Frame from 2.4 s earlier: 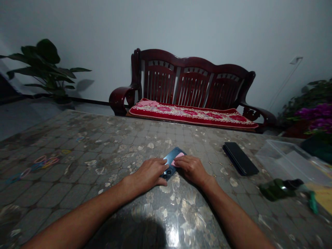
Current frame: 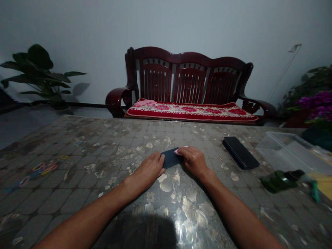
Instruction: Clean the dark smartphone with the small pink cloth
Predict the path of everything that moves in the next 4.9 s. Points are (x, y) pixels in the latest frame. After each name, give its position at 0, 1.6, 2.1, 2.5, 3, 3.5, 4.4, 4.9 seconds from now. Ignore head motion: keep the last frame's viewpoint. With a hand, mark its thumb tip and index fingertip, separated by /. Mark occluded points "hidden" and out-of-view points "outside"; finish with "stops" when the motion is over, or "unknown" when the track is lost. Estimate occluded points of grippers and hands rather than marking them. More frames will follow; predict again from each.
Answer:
dark blue smartphone: (169, 158) (167, 154) (170, 152) (171, 151) (178, 148) (177, 147) (170, 149) (171, 150)
small pink cloth: (177, 151) (177, 145) (183, 143) (184, 144) (185, 144) (189, 139) (188, 139) (176, 148)
left hand: (163, 168)/(165, 160) (164, 159)/(166, 156) (164, 159)/(166, 157) (164, 157)/(164, 157) (176, 152)/(175, 151) (178, 151)/(181, 143) (165, 131)/(179, 138) (161, 135)/(182, 139)
right hand: (182, 154)/(175, 153) (174, 156)/(171, 153) (183, 149)/(178, 148) (189, 147)/(182, 143) (191, 148)/(183, 143) (194, 143)/(186, 137) (196, 143)/(187, 139) (177, 153)/(174, 151)

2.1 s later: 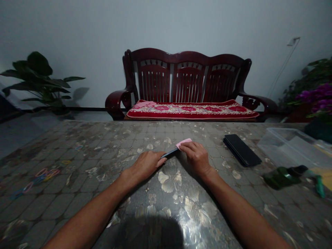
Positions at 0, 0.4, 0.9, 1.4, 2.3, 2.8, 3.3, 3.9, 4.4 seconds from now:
dark blue smartphone: (170, 153) (172, 152) (179, 148) (177, 147) (170, 150) (172, 151) (171, 150) (173, 150) (171, 147)
small pink cloth: (183, 142) (184, 144) (185, 143) (189, 139) (187, 139) (176, 149) (172, 152) (179, 141) (167, 150)
left hand: (165, 159)/(166, 158) (165, 158)/(165, 158) (177, 152)/(176, 151) (178, 151)/(181, 143) (165, 132)/(179, 138) (161, 136)/(182, 138) (159, 136)/(179, 138) (160, 137)/(180, 139) (159, 140)/(183, 138)
right hand: (184, 149)/(178, 148) (190, 147)/(183, 143) (191, 147)/(183, 143) (194, 143)/(186, 137) (195, 142)/(186, 139) (177, 153)/(174, 151) (176, 156)/(171, 153) (185, 145)/(176, 140) (174, 153)/(164, 150)

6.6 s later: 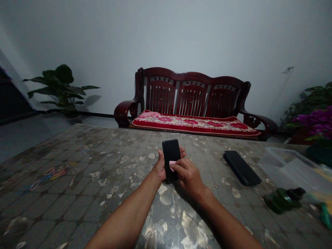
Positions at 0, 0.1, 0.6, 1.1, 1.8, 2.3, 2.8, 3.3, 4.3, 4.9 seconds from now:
dark blue smartphone: (172, 160) (172, 160) (170, 159) (171, 160) (175, 172) (169, 164) (168, 160) (168, 158) (167, 159) (170, 159)
small pink cloth: (172, 165) (171, 167) (175, 167) (180, 166) (182, 155) (171, 167) (178, 162) (175, 164) (178, 165) (172, 172)
left hand: (161, 150)/(179, 148) (161, 149)/(178, 148) (161, 147)/(177, 147) (162, 145)/(177, 146) (176, 154)/(180, 159) (170, 150)/(174, 153) (159, 147)/(171, 144) (156, 150)/(167, 146) (155, 146)/(167, 146) (157, 146)/(175, 147)
right hand: (178, 169)/(170, 166) (177, 172)/(169, 170) (182, 172)/(173, 169) (186, 170)/(178, 167) (189, 161)/(180, 157) (179, 175)/(169, 173) (186, 166)/(176, 161) (181, 171)/(172, 165) (183, 169)/(175, 166) (178, 174)/(169, 174)

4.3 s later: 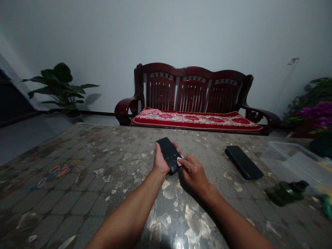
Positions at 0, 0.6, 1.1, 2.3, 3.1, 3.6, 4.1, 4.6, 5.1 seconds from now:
dark blue smartphone: (169, 155) (172, 155) (178, 157) (177, 165) (171, 166) stops
small pink cloth: (179, 161) (174, 168) (205, 149) (196, 155) (181, 160) (180, 160) (176, 160) stops
left hand: (157, 143)/(169, 142) (159, 143)/(176, 143) (193, 164)/(188, 146) (185, 162)/(185, 155) (167, 177)/(170, 172) stops
right hand: (185, 165)/(177, 162) (180, 170)/(171, 170) (207, 149)/(206, 144) (197, 154)/(194, 152) (184, 162)/(181, 162) (183, 159)/(181, 161) (178, 160)/(176, 161) stops

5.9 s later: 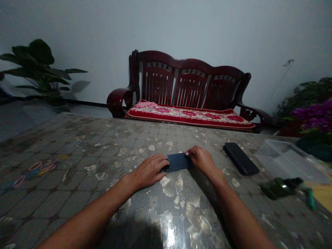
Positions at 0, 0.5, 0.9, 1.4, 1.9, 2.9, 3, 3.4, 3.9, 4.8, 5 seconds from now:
small pink cloth: (187, 154) (187, 152) (179, 151) (179, 150) (174, 152) (176, 151) (175, 154) (178, 151) (181, 162) (179, 166) (182, 173)
left hand: (163, 173)/(169, 166) (172, 178)/(168, 168) (175, 185)/(175, 165) (163, 183)/(172, 168) (165, 183)/(171, 169) (165, 183)/(170, 169) (164, 183)/(170, 169) (174, 184)/(173, 171) (170, 174)/(176, 154) (169, 176)/(177, 155) (169, 177)/(177, 156)
right hand: (190, 154)/(187, 154) (191, 152)/(186, 151) (181, 151)/(178, 152) (182, 151)/(178, 152) (177, 151)/(174, 153) (179, 151)/(176, 153) (178, 155)/(175, 157) (179, 151)/(176, 152) (183, 164)/(179, 164) (180, 170)/(179, 171) (184, 177)/(184, 180)

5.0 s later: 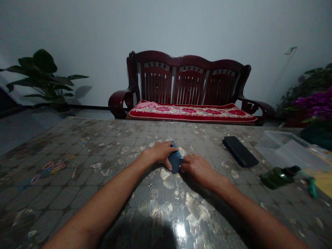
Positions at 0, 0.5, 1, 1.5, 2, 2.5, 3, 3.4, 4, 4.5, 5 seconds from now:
dark blue smartphone: (175, 158) (175, 157) (175, 157) (176, 157) (177, 154) (176, 154) (176, 153) (177, 155) (176, 154) (177, 154) (171, 144)
small pink cloth: (182, 167) (183, 162) (179, 164) (184, 157) (186, 154) (185, 157) (184, 157) (188, 151) (185, 151) (185, 150) (197, 140)
left hand: (170, 171)/(177, 151) (170, 171)/(179, 151) (170, 171)/(179, 152) (173, 170)/(177, 150) (179, 163)/(173, 149) (172, 160)/(174, 148) (176, 161)/(169, 151) (172, 166)/(170, 152) (170, 162)/(170, 154) (170, 161)/(170, 155) (168, 142)/(165, 146)
right hand: (184, 170)/(183, 173) (188, 165)/(184, 167) (184, 165)/(179, 166) (188, 157)/(184, 159) (191, 155)/(187, 156) (188, 159)/(185, 160) (188, 158)/(185, 159) (191, 154)/(189, 154) (188, 152)/(186, 153) (188, 153)/(184, 153) (199, 141)/(194, 139)

